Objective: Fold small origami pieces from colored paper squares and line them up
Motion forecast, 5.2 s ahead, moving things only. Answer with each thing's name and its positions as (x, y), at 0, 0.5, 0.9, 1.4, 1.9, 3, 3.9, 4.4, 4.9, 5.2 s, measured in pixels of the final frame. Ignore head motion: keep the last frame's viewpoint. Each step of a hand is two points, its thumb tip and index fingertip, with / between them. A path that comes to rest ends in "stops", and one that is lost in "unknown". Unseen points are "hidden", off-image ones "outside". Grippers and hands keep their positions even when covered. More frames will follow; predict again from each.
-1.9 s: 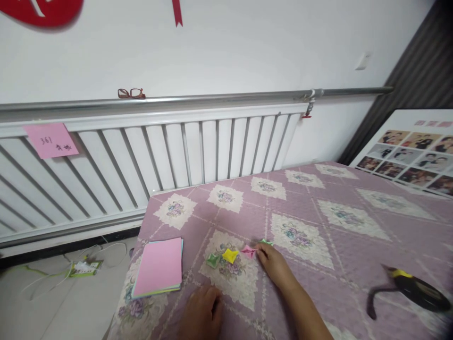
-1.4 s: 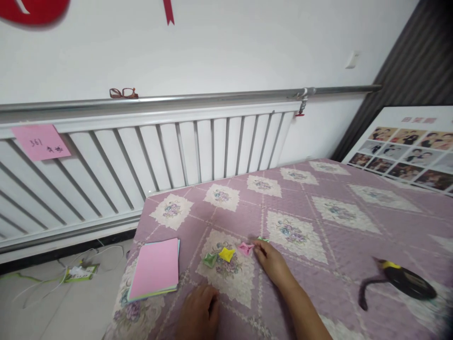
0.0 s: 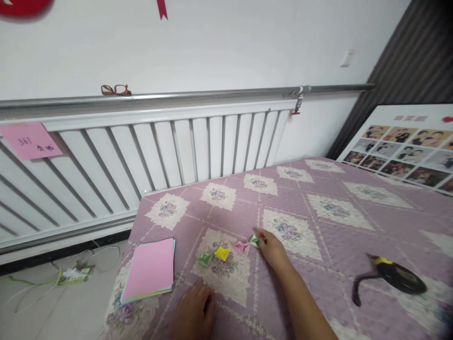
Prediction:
right hand: (261, 238)/(256, 232) (237, 246)/(235, 247) (237, 246)/(235, 247) (237, 247)/(235, 248) (236, 247)/(235, 250) (256, 246)/(261, 230) (258, 246)/(259, 229) (260, 246)/(260, 229) (256, 246)/(251, 234) (257, 246)/(252, 235)

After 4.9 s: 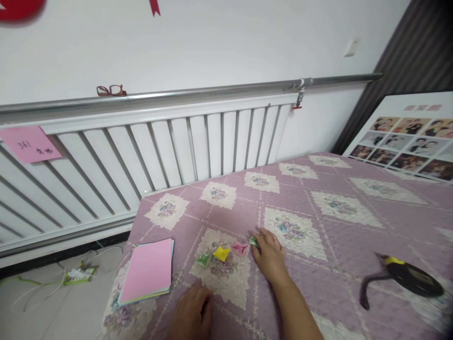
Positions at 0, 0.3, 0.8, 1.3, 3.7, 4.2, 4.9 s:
pink paper sheet: (149, 269) (149, 269) (149, 269) (149, 269) (149, 269) (148, 263) (150, 256)
left hand: (205, 302)/(212, 301) (205, 302)/(212, 301) (206, 301)/(212, 301) (206, 302)/(212, 302) (132, 296)/(144, 280) (136, 289)/(144, 283) (144, 283)/(146, 273)

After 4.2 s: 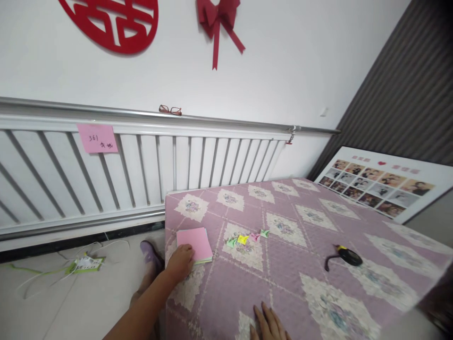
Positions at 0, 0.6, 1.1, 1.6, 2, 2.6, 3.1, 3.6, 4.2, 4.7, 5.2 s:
pink paper sheet: (195, 243) (194, 238) (194, 240) (195, 241) (203, 262) (224, 339) outside (223, 330) (222, 328) stops

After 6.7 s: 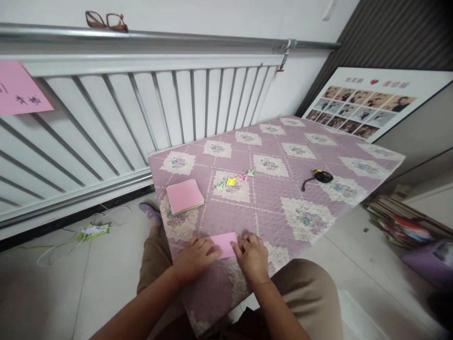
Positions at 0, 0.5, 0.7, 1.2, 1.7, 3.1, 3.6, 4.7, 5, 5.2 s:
pink paper sheet: (222, 246) (225, 245) (224, 242) (219, 245) (219, 247) (220, 243) (207, 249) (218, 265) (217, 259) (217, 255)
left hand: (211, 257)/(220, 251) (216, 260)/(224, 255) (217, 262)/(221, 257) (205, 267)/(212, 262) (193, 267)/(203, 263) (205, 247)/(206, 243) (197, 253)/(196, 254) (207, 271)/(214, 271) (205, 271)/(210, 270) (207, 267)/(208, 270)
right hand: (234, 242)/(240, 250) (242, 242)/(240, 238) (231, 261)/(222, 251) (223, 274)/(216, 256) (240, 269)/(233, 255) (215, 261)/(210, 257) (225, 255)/(217, 251) (232, 267)/(224, 266) (233, 269)/(225, 267) (229, 266)/(226, 266)

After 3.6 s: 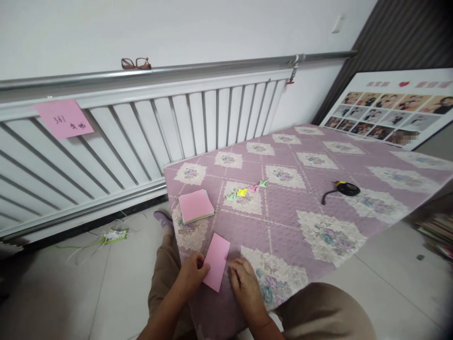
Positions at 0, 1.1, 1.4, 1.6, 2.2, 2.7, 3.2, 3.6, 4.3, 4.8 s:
pink paper sheet: (216, 262) (227, 280) (226, 273) (226, 269) (227, 269) (226, 269) (226, 269) (226, 269) (227, 265) (228, 265)
left hand: (206, 265)/(205, 265) (215, 285)/(222, 286) (213, 284)/(218, 284) (216, 281)/(216, 284) (218, 275)/(214, 281) (218, 273)/(213, 279) (218, 272)/(214, 278) (218, 271)/(214, 278) (226, 282)/(228, 278) (229, 289)/(228, 284)
right hand: (234, 269)/(226, 265) (242, 284)/(233, 282) (242, 286)/(234, 283) (238, 282)/(235, 282) (236, 273)/(239, 283) (235, 271)/(239, 281) (236, 271)/(239, 280) (236, 271)/(239, 280) (236, 270)/(240, 280) (239, 285)/(230, 277)

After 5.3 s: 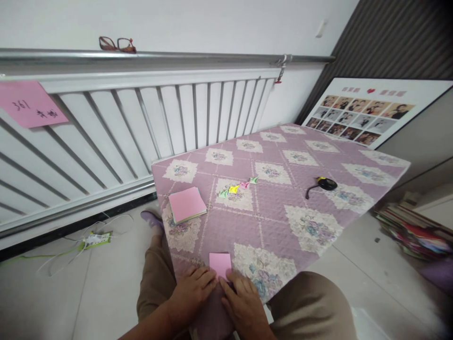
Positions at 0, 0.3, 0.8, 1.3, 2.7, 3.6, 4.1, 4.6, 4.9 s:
pink paper sheet: (220, 264) (220, 266) (221, 267) (220, 267) (227, 272) (220, 276) (222, 280) stops
left hand: (212, 290)/(217, 280) (208, 288)/(214, 282) (205, 285)/(210, 283) (203, 283)/(208, 284) (217, 272)/(223, 260) (215, 266)/(220, 257) (215, 269)/(221, 261) (214, 275)/(219, 259) (214, 275)/(218, 259)
right hand: (226, 292)/(219, 279) (230, 291)/(223, 280) (240, 290)/(229, 282) (234, 281)/(234, 273) (239, 285)/(229, 282) (229, 282)/(214, 256) (229, 277)/(217, 260) (227, 281)/(212, 263) (227, 277)/(214, 265)

